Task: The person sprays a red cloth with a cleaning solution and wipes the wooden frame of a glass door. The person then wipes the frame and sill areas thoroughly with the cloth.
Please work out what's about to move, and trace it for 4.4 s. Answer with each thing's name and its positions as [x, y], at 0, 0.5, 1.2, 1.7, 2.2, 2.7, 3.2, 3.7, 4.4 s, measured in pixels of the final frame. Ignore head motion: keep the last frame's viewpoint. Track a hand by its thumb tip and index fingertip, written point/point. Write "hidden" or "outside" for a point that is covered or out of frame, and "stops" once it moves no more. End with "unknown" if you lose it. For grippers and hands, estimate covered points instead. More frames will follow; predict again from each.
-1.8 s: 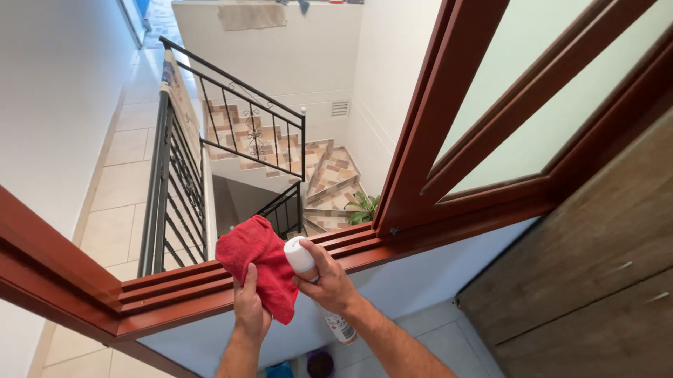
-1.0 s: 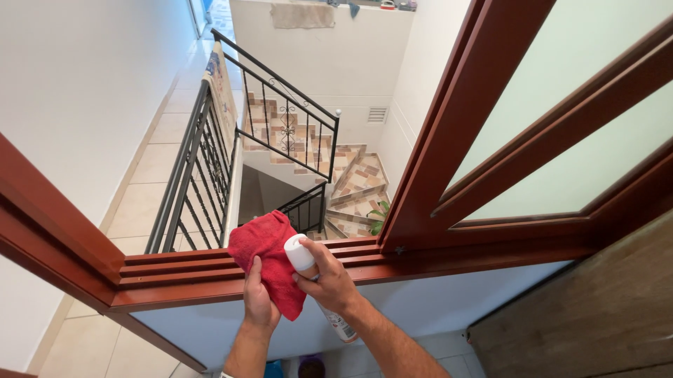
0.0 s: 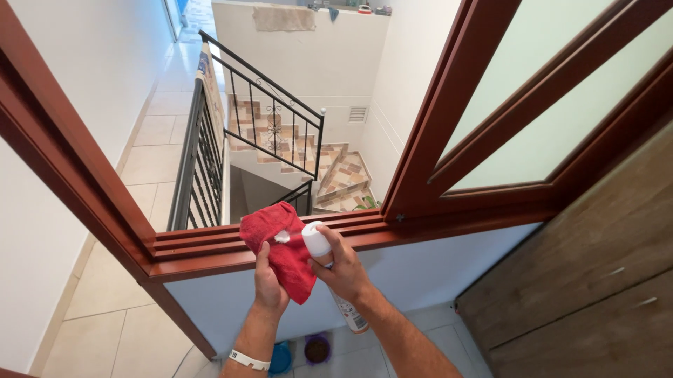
red cloth: [279, 246] [274, 272] [282, 264] [291, 263] [276, 274] [191, 368] outside hidden hidden
white spray can: [334, 277] [335, 304] [342, 304] [348, 298] [334, 296] [269, 341] outside hidden hidden
left hand: [266, 240]/[284, 228] [256, 261]/[274, 251] [262, 257]/[279, 245] [272, 256]/[289, 243] [252, 270]/[276, 253] outside/[174, 344] outside unknown
right hand: [311, 261]/[316, 230] [307, 285]/[316, 247] [314, 286]/[321, 248] [320, 283]/[327, 243] [315, 283]/[325, 238] [243, 346]/[231, 297] outside unknown

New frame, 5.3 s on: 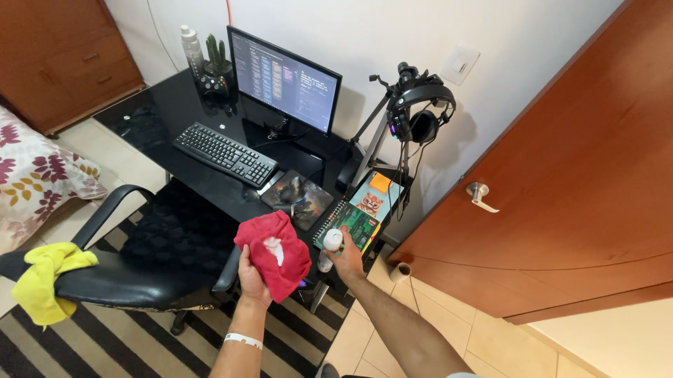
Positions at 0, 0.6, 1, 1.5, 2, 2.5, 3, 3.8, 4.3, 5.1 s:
red cloth: [274, 252] [279, 253] [299, 269] [413, 357] outside outside outside hidden hidden hidden
left hand: [249, 239]/[268, 236] [253, 239]/[274, 237] [277, 245]/[301, 244] [416, 325]/[429, 338] outside outside unknown
right hand: [325, 251]/[339, 230] [324, 250]/[346, 222] [338, 245]/[353, 226] [449, 345]/[430, 330] outside outside unknown

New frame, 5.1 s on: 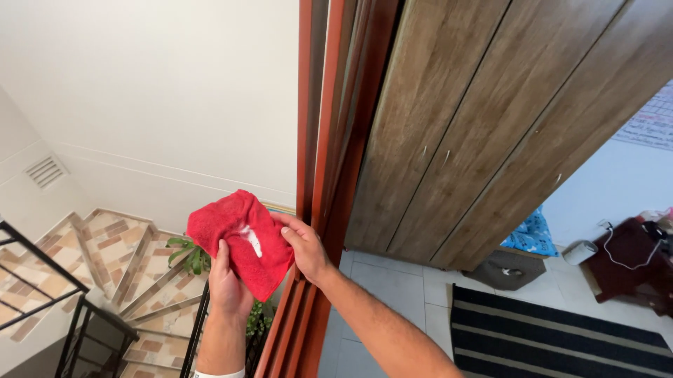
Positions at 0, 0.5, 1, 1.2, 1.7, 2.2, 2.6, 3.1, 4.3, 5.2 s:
red cloth: [244, 239] [229, 203] [231, 174] [238, 158] [262, 108] [285, 69] [307, 71] [297, 74] [311, 90] [312, 105]
left hand: [222, 242]/[229, 227] [211, 197]/[214, 187] [213, 170]/[211, 158] [224, 152]/[219, 139] [257, 109]/[251, 92] [290, 86]/[286, 68] [298, 86]/[300, 68] [300, 95]/[311, 77] [312, 118]/[321, 128] [314, 130]/[321, 129]
right hand: [282, 229]/[269, 215] [268, 192]/[265, 177] [266, 158]/[274, 139] [262, 149]/[271, 128] [259, 128]/[270, 101] [257, 115]/[269, 85] [236, 127]/[241, 97] [246, 83]/[245, 66] [286, 49]/[292, 32] [280, 62]/[292, 53]

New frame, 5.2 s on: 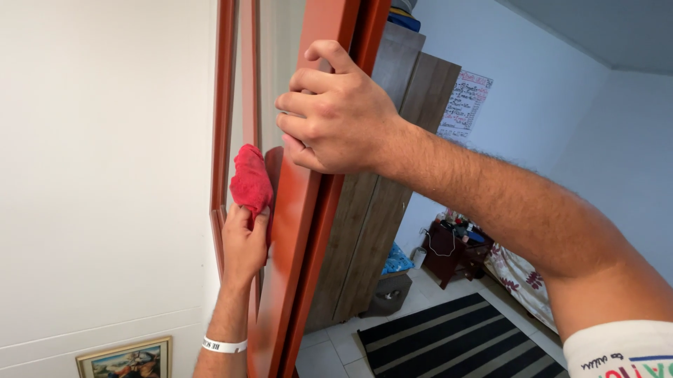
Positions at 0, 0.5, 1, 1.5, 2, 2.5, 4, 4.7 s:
red cloth: [251, 182] [264, 55] [252, 164] [256, 27] [252, 211] [251, 242] [265, 144] [253, 112]
left hand: [262, 209]/[267, 207] [270, 92]/[276, 101] [260, 193]/[270, 195] [262, 48]/[261, 70] [257, 238]/[253, 257] [256, 269]/[251, 290] [270, 171]/[277, 163] [265, 144]/[266, 156]
right hand: [281, 129]/[292, 118] [277, 131]/[279, 116] [279, 128]/[282, 114] [273, 113]/[286, 117] [277, 119]/[283, 115] [280, 116]/[283, 115] [275, 130]/[262, 109] [278, 126]/[272, 113]

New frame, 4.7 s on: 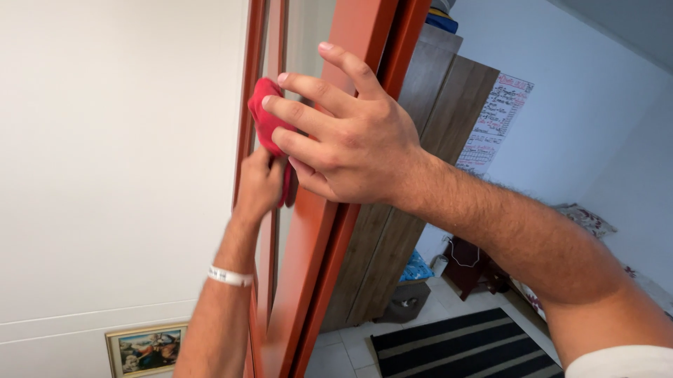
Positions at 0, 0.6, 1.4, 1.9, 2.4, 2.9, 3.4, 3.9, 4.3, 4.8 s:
red cloth: [270, 120] outside outside outside [258, 67] outside [260, 17] [271, 59] outside [260, 50]
left hand: [281, 152]/[282, 164] outside outside/[304, 5] [274, 15]/[281, 12] [257, 106]/[274, 82] [275, 11]/outside [258, 57]/[268, 18] [264, 105]/[278, 72] outside [258, 84]/[269, 57]
right hand: [287, 144]/[282, 130] [285, 146]/[279, 137] [276, 146]/[269, 133] [266, 142]/[255, 136] [265, 143]/[252, 137] [252, 141]/[240, 136] [251, 139]/[240, 101] [273, 68]/[260, 50] [262, 67]/[248, 55] [275, 68]/[266, 61]

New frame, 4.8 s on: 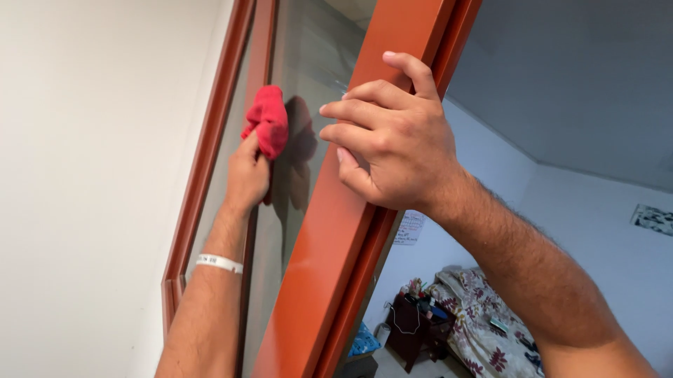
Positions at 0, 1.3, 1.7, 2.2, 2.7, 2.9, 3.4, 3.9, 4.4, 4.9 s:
red cloth: [268, 122] [322, 87] [277, 68] [302, 116] [270, 119] [297, 156] [269, 152] [281, 124] [296, 142] [275, 173]
left hand: [262, 152]/[276, 129] [310, 120]/[320, 88] [265, 103]/[274, 98] [291, 150]/[316, 131] [261, 150]/[279, 135] [288, 182]/[305, 165] [261, 174]/[273, 177] [271, 149]/[285, 120] [291, 162]/[303, 150] [273, 188]/[277, 200]
right hand: [341, 146]/[328, 138] [340, 142]/[324, 134] [336, 142]/[322, 134] [337, 136]/[321, 128] [334, 134]/[316, 128] [337, 132]/[321, 126] [339, 133]/[321, 127] [332, 134]/[317, 126] stops

